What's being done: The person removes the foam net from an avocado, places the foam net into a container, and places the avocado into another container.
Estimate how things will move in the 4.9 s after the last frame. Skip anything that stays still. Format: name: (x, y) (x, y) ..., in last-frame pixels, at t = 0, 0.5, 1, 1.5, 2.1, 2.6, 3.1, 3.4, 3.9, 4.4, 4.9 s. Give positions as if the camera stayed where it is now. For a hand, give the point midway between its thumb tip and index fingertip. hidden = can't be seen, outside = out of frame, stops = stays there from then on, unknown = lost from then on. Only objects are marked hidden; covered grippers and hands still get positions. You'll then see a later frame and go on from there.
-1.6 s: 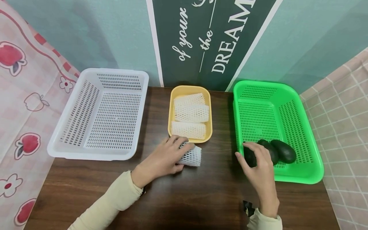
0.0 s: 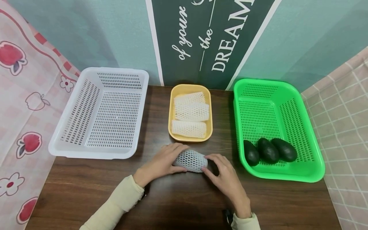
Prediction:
white foam net sleeve: (190, 161) (189, 159) (188, 159) (190, 159) (191, 160) (191, 161) (191, 163) (192, 161) (192, 158) (187, 153) (186, 146)
dark green avocado: (189, 160) (187, 158) (188, 159) (192, 159) (197, 161) (200, 163) (202, 164) (206, 163) (209, 161) (213, 159) (219, 157)
left hand: (192, 161) (186, 160) (185, 161) (185, 161) (186, 160) (186, 160) (186, 161) (186, 160) (186, 156) (179, 152) (174, 146)
right hand: (207, 166) (207, 165) (206, 164) (205, 163) (203, 163) (202, 164) (204, 167) (207, 165) (211, 163) (216, 160) (224, 157)

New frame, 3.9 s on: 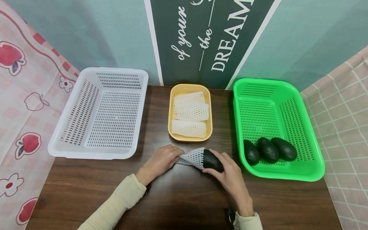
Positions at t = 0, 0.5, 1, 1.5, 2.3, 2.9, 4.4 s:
white foam net sleeve: (192, 158) (187, 153) (186, 146) (187, 130) (189, 104) (191, 95) (193, 94)
dark green avocado: (209, 160) (213, 158) (219, 157) (247, 145) (262, 135) (260, 135) (257, 140)
left hand: (186, 156) (179, 152) (174, 146) (174, 129) (178, 104) (181, 93) (187, 93)
right hand: (211, 162) (216, 160) (224, 157) (254, 145) (270, 135) (269, 136) (266, 142)

